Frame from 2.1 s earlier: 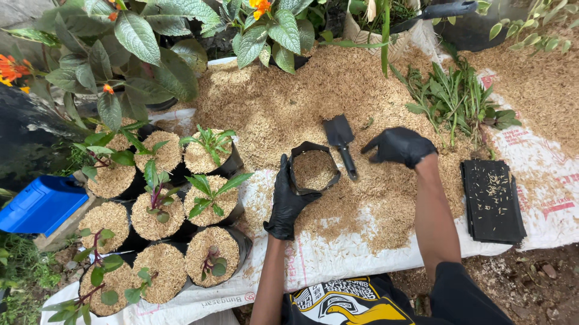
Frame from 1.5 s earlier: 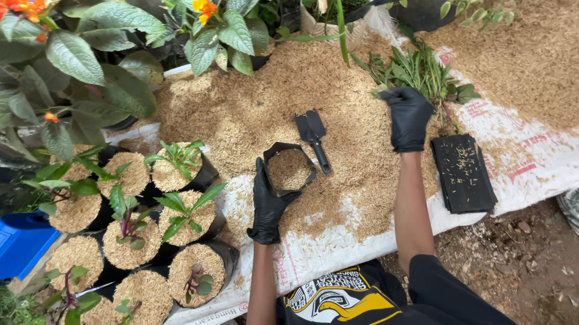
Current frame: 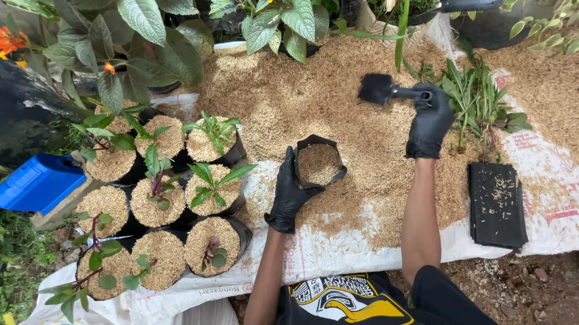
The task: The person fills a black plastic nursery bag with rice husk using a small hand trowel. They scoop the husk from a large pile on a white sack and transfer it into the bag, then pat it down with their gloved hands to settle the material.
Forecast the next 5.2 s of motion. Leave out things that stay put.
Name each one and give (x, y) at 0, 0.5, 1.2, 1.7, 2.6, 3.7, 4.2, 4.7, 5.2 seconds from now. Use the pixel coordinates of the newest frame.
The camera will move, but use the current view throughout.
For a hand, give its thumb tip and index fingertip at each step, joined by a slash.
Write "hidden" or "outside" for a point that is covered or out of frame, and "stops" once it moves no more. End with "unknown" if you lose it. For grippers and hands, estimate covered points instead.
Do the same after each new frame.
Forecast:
small black hand trowel: (393, 91) (335, 111) (341, 115) (364, 135) (345, 158) (391, 68) (359, 98) (366, 111) (364, 101)
right hand: (412, 93)/(416, 87) (351, 111)/(354, 105) (368, 109)/(368, 106) (402, 125)/(399, 122) (364, 148)/(373, 147) (394, 81)/(399, 78) (371, 108)/(372, 104) (391, 115)/(395, 112) (380, 100)/(384, 98)

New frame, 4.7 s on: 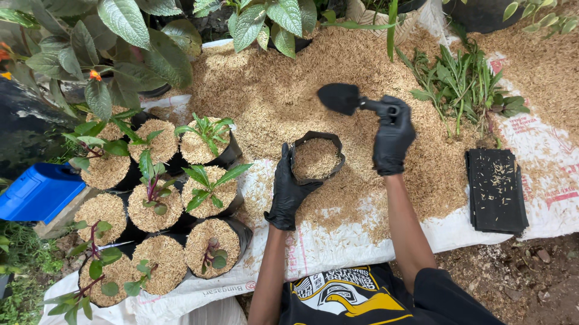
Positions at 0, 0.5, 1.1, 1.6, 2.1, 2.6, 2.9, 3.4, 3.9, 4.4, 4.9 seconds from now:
small black hand trowel: (359, 102) (357, 93) (340, 98) (361, 114) (355, 141) (393, 139) (353, 143) (356, 139) (383, 108) (369, 106) (332, 115)
left hand: (323, 184)/(284, 141) (321, 185)/(283, 142) (322, 185)/(284, 142) (320, 186)/(284, 143) (321, 182)/(283, 143) (323, 180)/(282, 143) (325, 180)/(282, 136) (322, 181)/(303, 151) (315, 177)/(307, 154) (287, 170)/(273, 147) (275, 149)/(274, 130)
right hand: (384, 105)/(388, 101) (373, 90)/(378, 88) (363, 95)/(362, 90) (392, 105)/(390, 98) (385, 127)/(382, 122) (436, 122)/(433, 114) (382, 126)/(383, 123) (385, 127)/(391, 122) (423, 102)/(430, 100) (402, 95)/(406, 93) (353, 108)/(357, 106)

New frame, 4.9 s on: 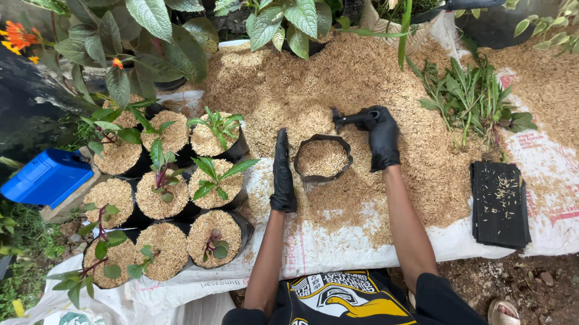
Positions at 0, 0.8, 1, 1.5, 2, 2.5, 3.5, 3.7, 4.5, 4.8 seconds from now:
small black hand trowel: (340, 119) (348, 115) (354, 117) (371, 136) (353, 150) (384, 147) (336, 113) (316, 124) (320, 118) (311, 120)
left hand: (282, 148)/(283, 130) (324, 190)/(291, 137) (324, 186)/(291, 135) (305, 184)/(300, 151) (294, 169)/(301, 147) (300, 172)/(313, 155) (319, 178)/(305, 156) (326, 188)/(284, 145) (323, 184)/(288, 146) (321, 182)/(289, 147)
right hand: (361, 113)/(365, 112) (374, 108)/(371, 105) (384, 109)/(381, 105) (408, 124)/(404, 120) (382, 140)/(382, 136) (421, 139)/(424, 132) (363, 107)/(366, 104) (333, 113)/(335, 108) (343, 114)/(345, 110) (337, 113)/(338, 110)

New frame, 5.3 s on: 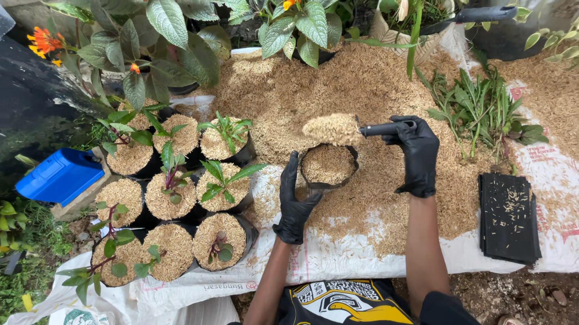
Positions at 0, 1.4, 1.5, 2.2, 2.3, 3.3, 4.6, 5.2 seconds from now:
small black hand trowel: (360, 130) (382, 159) (392, 152) (369, 149) (364, 149) hidden (365, 147) (365, 147)
left hand: (326, 193)/(295, 158) (319, 172)/(326, 156) (317, 170)/(322, 151) (325, 186)/(301, 149) (325, 198)/(292, 148) (315, 175)/(318, 157) (332, 186)/(296, 141) (335, 181)/(300, 136)
right hand: (398, 122)/(395, 117) (418, 145)/(419, 140) (426, 144)/(429, 137) (397, 156)/(405, 147) (377, 171)/(381, 151) (333, 167)/(321, 151) (317, 172)/(321, 170) (314, 177)/(326, 173)

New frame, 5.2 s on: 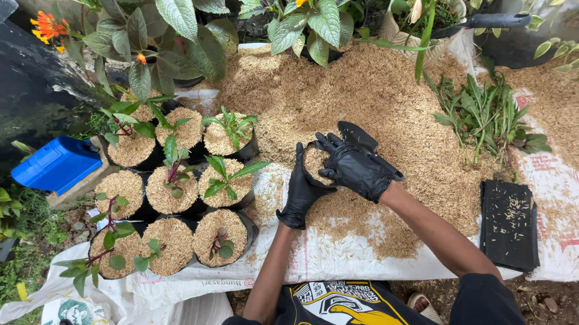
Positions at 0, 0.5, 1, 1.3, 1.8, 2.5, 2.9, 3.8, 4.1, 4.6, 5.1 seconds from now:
left hand: (338, 181)/(304, 134) (337, 184)/(303, 138) (336, 186)/(302, 140) (335, 190)/(301, 141) (333, 188)/(297, 147) (335, 185)/(302, 138) (339, 188)/(306, 140) (338, 163)/(314, 141) (334, 180)/(313, 143) (336, 180)/(313, 145) (344, 194)/(336, 174)
right hand: (317, 176)/(329, 173) (306, 179)/(309, 138) (311, 178)/(318, 158) (311, 184)/(328, 169) (336, 147)/(345, 139) (326, 174)/(327, 169) (321, 173)/(330, 167) (308, 174)/(317, 134) (310, 175)/(320, 135) (310, 180)/(319, 135) (330, 156)/(323, 129)

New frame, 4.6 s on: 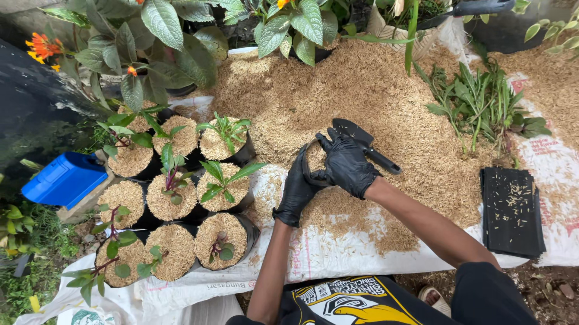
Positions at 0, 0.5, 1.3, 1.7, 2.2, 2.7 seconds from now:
left hand: (332, 179)/(308, 145) (339, 192)/(330, 173) (332, 185)/(300, 137) (333, 173)/(308, 142) (338, 180)/(308, 137) (333, 190)/(300, 153)
right hand: (307, 180)/(313, 134) (325, 154)/(316, 128) (316, 172)/(325, 167) (311, 177)/(324, 169) (308, 176)/(311, 139) (328, 140)/(335, 132)

